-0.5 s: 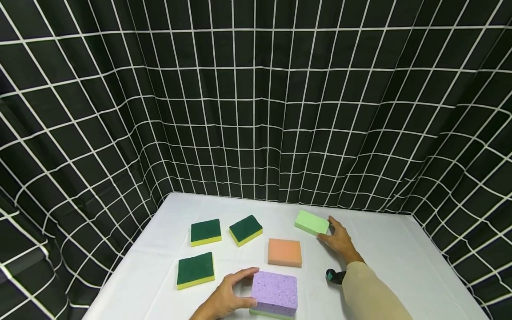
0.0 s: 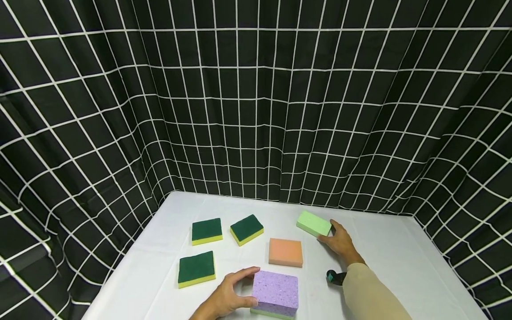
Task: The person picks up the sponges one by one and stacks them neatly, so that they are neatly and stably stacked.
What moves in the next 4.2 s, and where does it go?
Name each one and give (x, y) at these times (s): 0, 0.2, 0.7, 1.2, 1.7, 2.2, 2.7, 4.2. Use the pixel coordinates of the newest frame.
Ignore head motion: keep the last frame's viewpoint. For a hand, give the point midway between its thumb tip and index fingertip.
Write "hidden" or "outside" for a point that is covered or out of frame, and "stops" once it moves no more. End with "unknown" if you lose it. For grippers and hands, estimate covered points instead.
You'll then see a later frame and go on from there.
light green sponge: (314, 224) (316, 225) (320, 229) (327, 237) (328, 244) (326, 247) (319, 253) (281, 277)
right hand: (331, 229) (333, 230) (338, 234) (346, 240) (349, 246) (348, 252) (341, 259) (305, 274)

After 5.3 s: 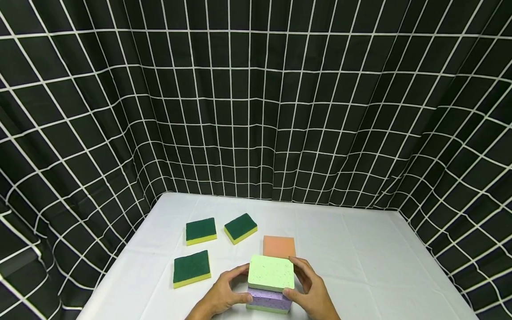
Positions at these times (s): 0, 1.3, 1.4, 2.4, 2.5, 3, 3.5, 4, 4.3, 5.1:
right hand: (292, 271) (292, 279) (292, 279) (293, 280) (293, 280) (305, 269) (315, 230) (301, 236) (298, 242) (294, 248)

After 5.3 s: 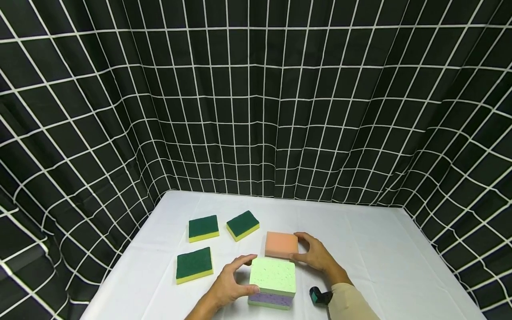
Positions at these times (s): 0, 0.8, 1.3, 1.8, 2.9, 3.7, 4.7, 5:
orange sponge: (282, 244) (298, 239) (305, 235) (304, 240) (282, 261) (274, 270) stops
right hand: (297, 245) (316, 241) (325, 240) (325, 244) (304, 263) (294, 270) (292, 272) (295, 268)

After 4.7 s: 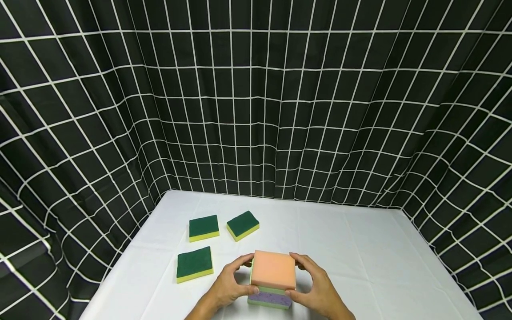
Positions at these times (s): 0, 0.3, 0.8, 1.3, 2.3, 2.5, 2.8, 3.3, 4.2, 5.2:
green and yellow scouring sponge: (195, 264) (195, 264) (195, 264) (195, 264) (195, 264) (195, 264) (195, 264) (195, 264) (196, 263) (200, 248)
left hand: (263, 271) (263, 271) (263, 271) (261, 271) (202, 240) (190, 242) (186, 248) (190, 257) (190, 266) (192, 252)

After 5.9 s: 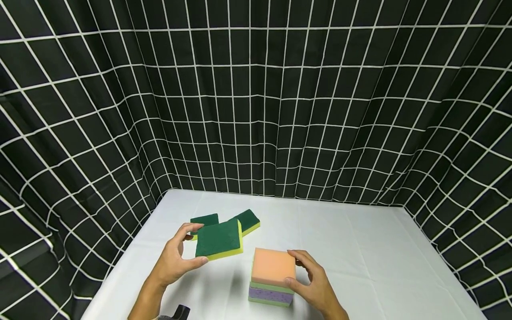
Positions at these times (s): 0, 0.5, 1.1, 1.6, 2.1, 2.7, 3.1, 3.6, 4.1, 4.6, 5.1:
green and yellow scouring sponge: (219, 240) (248, 248) (268, 257) (273, 261) stops
left hand: (210, 243) (239, 248) (260, 254) (266, 257) (267, 258) (267, 257) (265, 257) (266, 257) (266, 256) (255, 247) (211, 214)

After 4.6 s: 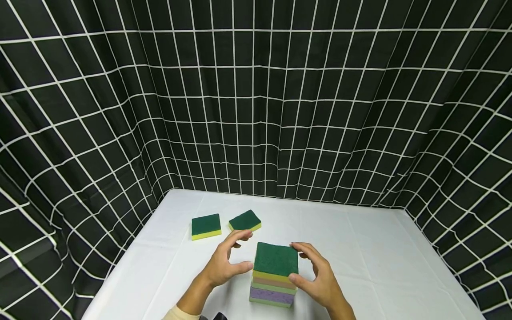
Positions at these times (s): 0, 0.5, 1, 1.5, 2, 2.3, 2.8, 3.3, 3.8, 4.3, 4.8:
green and yellow scouring sponge: (206, 226) (206, 226) (206, 226) (206, 226) (206, 226) (204, 225) (204, 225) (201, 227) (204, 223) (209, 218) (221, 220)
left hand: (257, 247) (213, 214) (187, 204) (194, 217) (202, 225) (201, 226) (201, 229) (198, 230) (199, 225) (205, 221) (217, 222)

